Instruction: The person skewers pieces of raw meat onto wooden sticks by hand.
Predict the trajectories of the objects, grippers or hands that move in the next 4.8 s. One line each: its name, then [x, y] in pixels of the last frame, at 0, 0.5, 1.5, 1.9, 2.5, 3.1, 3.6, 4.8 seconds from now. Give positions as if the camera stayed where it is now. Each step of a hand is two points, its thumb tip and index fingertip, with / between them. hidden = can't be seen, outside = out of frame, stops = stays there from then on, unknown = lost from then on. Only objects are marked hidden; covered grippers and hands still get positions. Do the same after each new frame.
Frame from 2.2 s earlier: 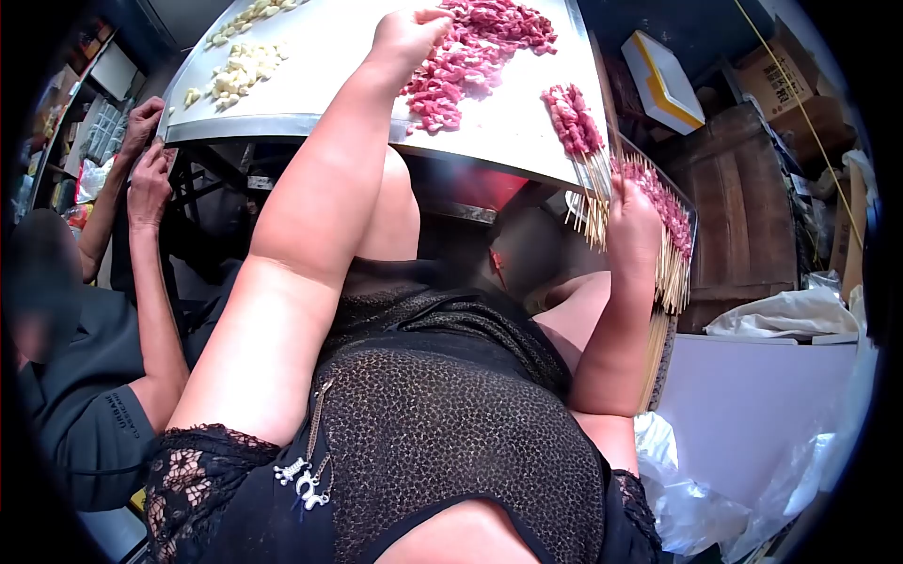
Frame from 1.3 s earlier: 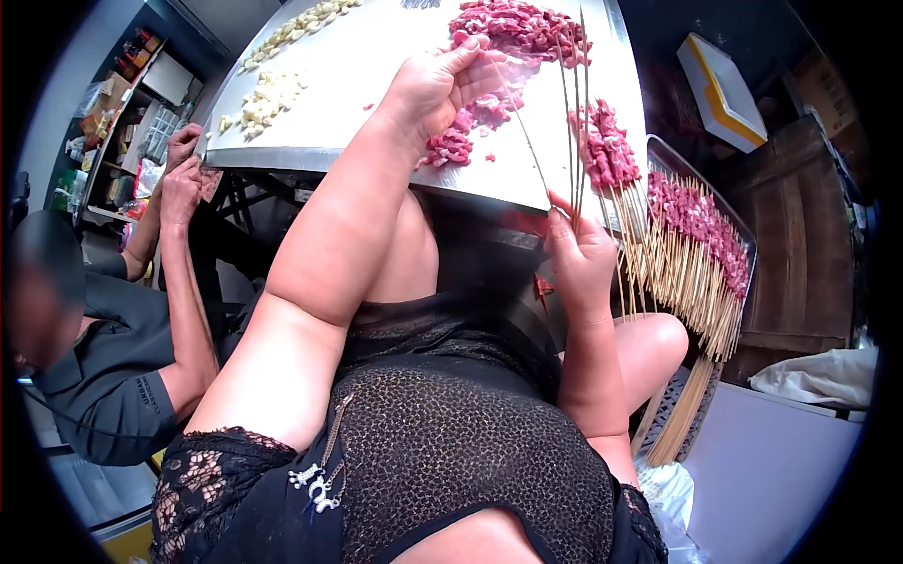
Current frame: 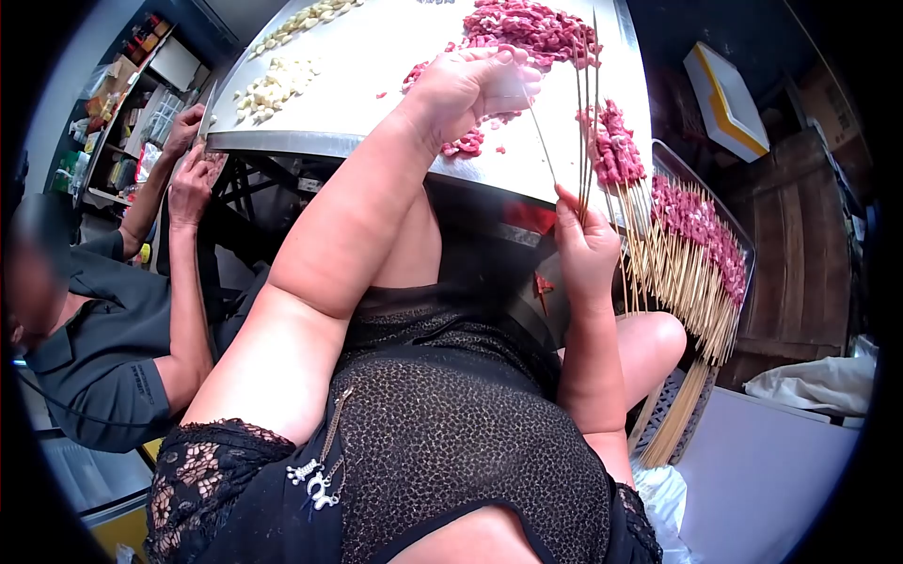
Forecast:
bunch of bare wooden skewers: [587, 127] [595, 131] [608, 109] [599, 116] [575, 112] [583, 116] [571, 117] [593, 127]
wooden skewer: [542, 141] [542, 138] [546, 114] [537, 118] [526, 125] [534, 127] [523, 127] [536, 135]
piece of raw red meat: hidden hidden [551, 142] [543, 149] [536, 155] stops
left hand: [505, 53]/[524, 59] [509, 65]/[534, 71] [452, 61]/[458, 58] [448, 41]/[445, 41] [474, 47]/[472, 30] [475, 24]/[484, 29] [483, 31]/[497, 41] [521, 46]/[541, 64]
right hand: [562, 205]/[559, 189] [558, 203]/[554, 187] [560, 185]/[556, 167] [555, 191]/[550, 172] [551, 196]/[546, 178] [556, 195]/[552, 178] [549, 200]/[545, 181] [541, 202]/[536, 184]

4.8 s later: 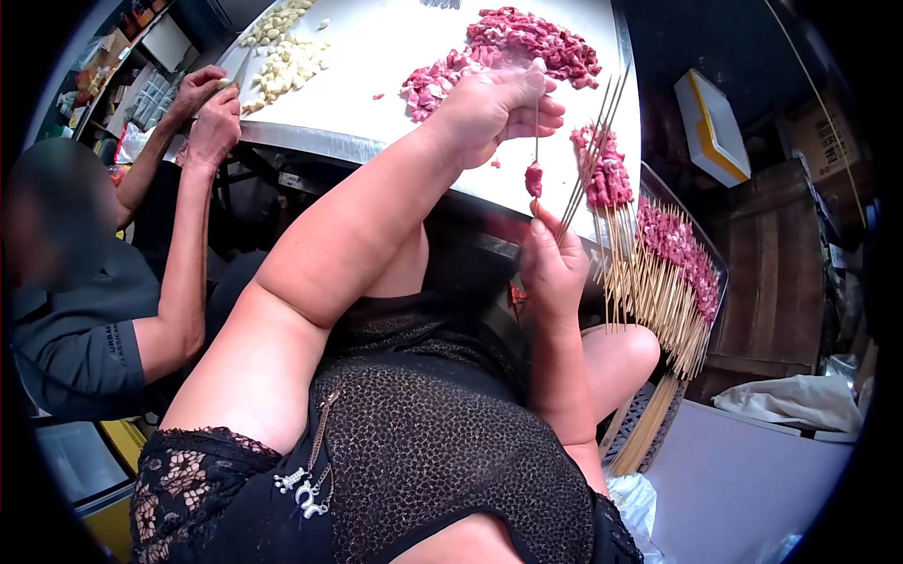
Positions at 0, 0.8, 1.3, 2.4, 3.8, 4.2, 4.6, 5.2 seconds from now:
bunch of bare wooden skewers: [593, 155] [585, 148] [589, 154] [613, 157] [573, 157] [577, 151] stops
wooden skewer: [536, 158] [535, 159] [534, 162] [558, 151] [530, 165] stops
piece of raw red meat: [533, 179] [537, 183] [535, 178] [558, 177] [535, 188] stops
piece of pale pink meat: [538, 73] [535, 111] [533, 134] [559, 140] [527, 154] [531, 156] [536, 147] [533, 149]
left hand: [536, 71]/[551, 90] [512, 69]/[530, 79] [538, 105]/[556, 119] [451, 87]/[465, 78] [501, 68]/[518, 77] [506, 68]/[522, 75] [524, 81]/[539, 91] [507, 70]/[530, 76]
right hand: [536, 224]/[532, 205] [545, 224]/[542, 207] [542, 222]/[540, 203] [564, 222]/[561, 202] [549, 229]/[547, 211] stops

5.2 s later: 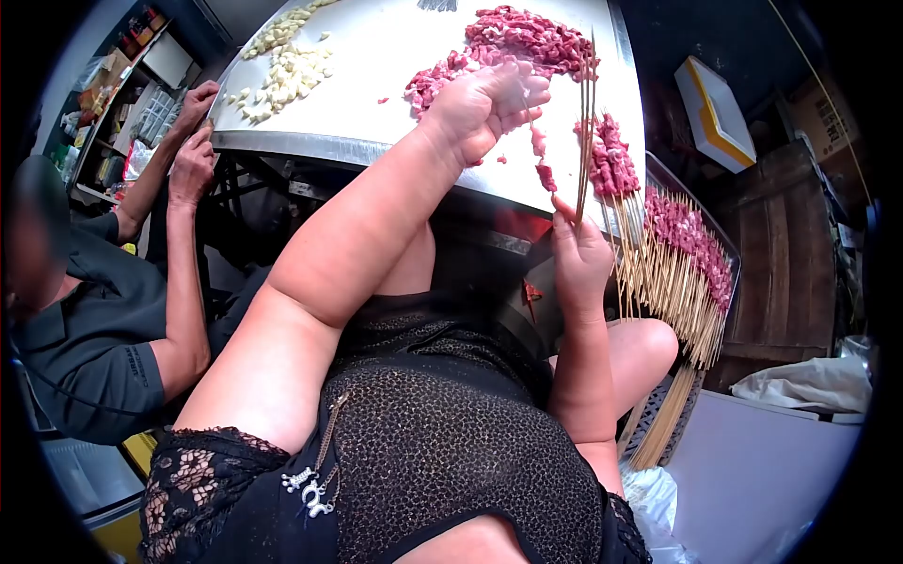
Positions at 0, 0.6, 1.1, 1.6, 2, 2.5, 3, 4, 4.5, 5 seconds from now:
bunch of bare wooden skewers: [586, 141] [588, 149] [569, 145] [625, 185] [651, 111] [567, 140] [586, 157] [588, 149] [607, 150] [619, 148]
wooden skewer: [540, 155] [546, 158] [582, 158] [615, 159] [604, 160] hidden hidden hidden hidden hidden
wooden skewer: hidden hidden hidden hidden hidden [546, 148] [541, 154] [545, 156] [563, 162] [566, 141]
piece of raw red meat: [545, 176] [543, 151] hidden hidden hidden hidden hidden hidden hidden hidden
piece of pale pink meat: [538, 142] [535, 116] hidden hidden hidden hidden hidden hidden hidden hidden
piece of raw red meat: hidden hidden hidden hidden hidden [484, 49] [513, 67] [537, 84] [558, 110] [568, 160]
left hand: [507, 67]/[530, 71] [532, 84]/[548, 94] [533, 94]/[553, 104] [457, 30]/[469, 34] [485, 71]/[480, 66] [489, 55]/[491, 57] [510, 63]/[532, 71] [522, 77]/[548, 86] [556, 114]/[573, 126] [491, 65]/[487, 62]
right hand: [559, 217]/[559, 200] [561, 219]/[558, 200] [533, 227]/[530, 205] [636, 232]/[639, 221] [620, 200]/[592, 193] [557, 211]/[547, 208] [559, 222]/[557, 209] [557, 220]/[555, 206] [567, 208]/[562, 194] [574, 214]/[572, 199]

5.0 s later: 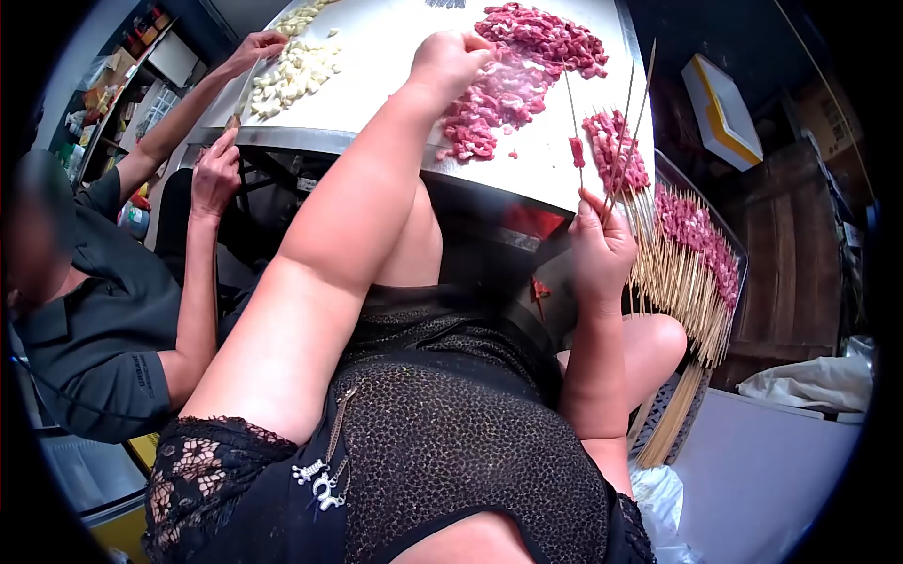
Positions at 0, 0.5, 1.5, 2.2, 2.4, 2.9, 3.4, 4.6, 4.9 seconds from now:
bunch of bare wooden skewers: [628, 141] [610, 144] [602, 146] [601, 141] [601, 139] [598, 132] [620, 142] [601, 140] [608, 138]
wooden skewer: [576, 134] [560, 142] [555, 146] [552, 143] [552, 142] [551, 138] [568, 141] [551, 149] [554, 144]
piece of raw red meat: [577, 152] [562, 154] [558, 161] [555, 156] [554, 154] [551, 144] [571, 154] [554, 164] [558, 163]
left hand: [500, 59]/[496, 56] [496, 40]/[500, 42] [524, 56]/[543, 63] [515, 49]/[544, 59] [522, 53]/[548, 63] [528, 62]/[554, 74] [544, 72]/[549, 72] [526, 54]/[539, 64] [501, 42]/[524, 52]

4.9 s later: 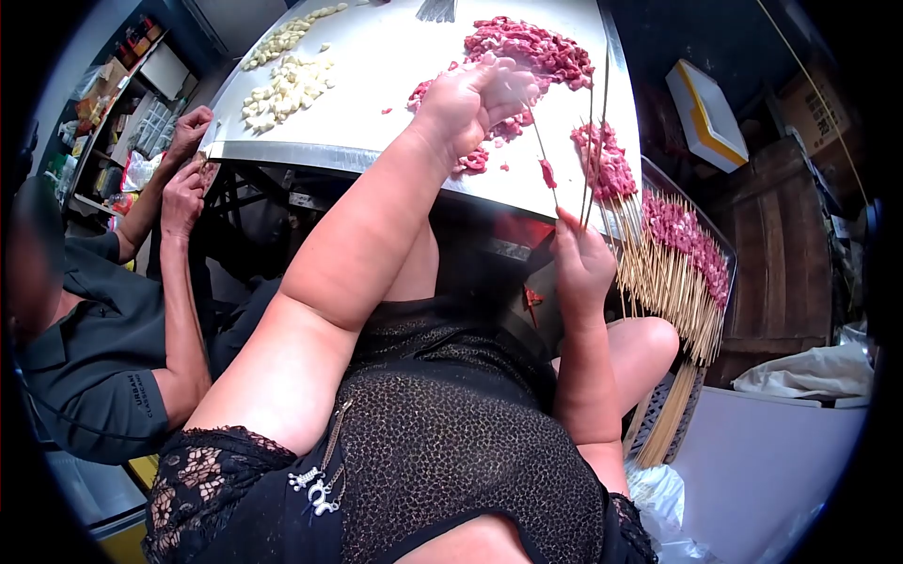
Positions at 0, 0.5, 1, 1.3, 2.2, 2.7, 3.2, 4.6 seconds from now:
bunch of bare wooden skewers: [595, 148] [595, 148] [590, 150] [587, 153] [602, 135] [630, 151] [604, 148] [582, 144]
wooden skewer: [543, 155] [544, 152] [545, 158] [543, 161] [543, 146] [574, 148] [549, 157] [537, 159]
piece of raw red meat: [547, 173] [549, 172] [551, 176] [545, 175] [544, 147] [576, 165] [552, 168] [539, 165]
piece of pale pink meat: hidden hidden hidden hidden [540, 120] [572, 145] [546, 149] [533, 148]
left hand: [492, 58]/[514, 67] [509, 63]/[524, 70] [514, 70]/[529, 81] [522, 74]/[539, 88] [528, 97]/[551, 101] [484, 80]/[481, 68] [481, 79]/[483, 86] [513, 82]/[528, 89]
right hand: [561, 226]/[560, 211] [563, 226]/[562, 210] [569, 228]/[570, 212] [559, 226]/[558, 212] [551, 201]/[544, 187] [580, 216]/[575, 203] [562, 217]/[556, 204] [553, 214]/[549, 201]

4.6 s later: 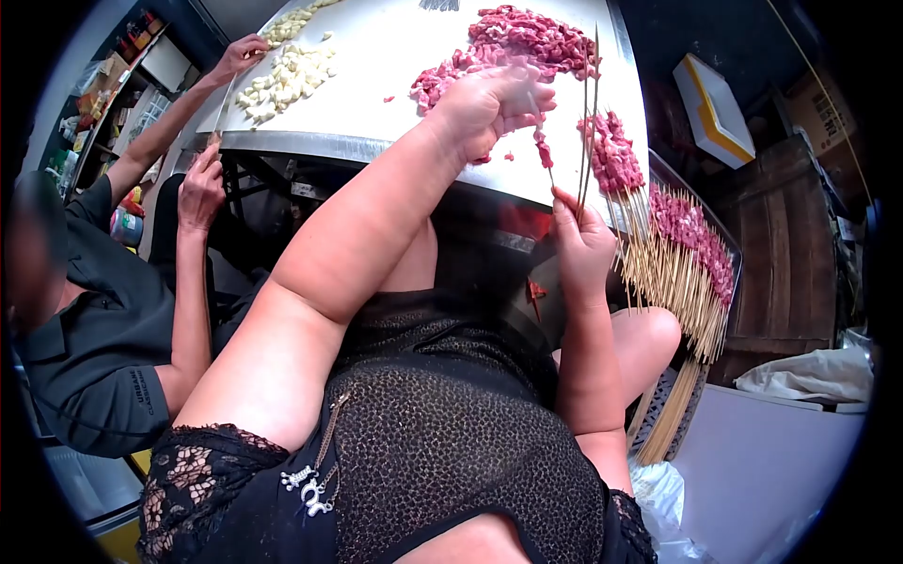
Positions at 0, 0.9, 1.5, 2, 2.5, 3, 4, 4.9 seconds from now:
bunch of bare wooden skewers: [590, 134] [596, 143] [547, 130] [598, 137] [620, 152] [623, 150] [616, 156] [590, 150]
wooden skewer: [543, 148] [547, 158] [524, 155] [546, 141] [568, 145] [571, 144] [566, 144] [541, 154]
piece of raw red meat: [545, 155] [548, 163] [548, 153] [547, 144] [570, 154] [572, 154] [567, 155] [544, 166]
piece of pale pink meat: [539, 137] [543, 145] [543, 135] [543, 126] [567, 135] [570, 135] [565, 136] [538, 147]
strip of raw pink meat: [531, 96] [538, 106] [537, 101] [536, 97] [564, 105] [567, 104] [561, 106] [531, 123]
left hand: [519, 69]/[534, 77] [520, 70]/[541, 75] [513, 73]/[529, 85] [504, 50]/[521, 61] [462, 63]/[448, 57] [486, 83]/[485, 76] [475, 41]/[482, 40] [503, 55]/[529, 64]
right hand: [559, 205]/[555, 191] [562, 215]/[559, 200] [539, 200]/[534, 182] [559, 209]/[553, 192] [577, 219]/[572, 201] [578, 218]/[573, 201] [576, 218]/[572, 199] [559, 225]/[555, 208]

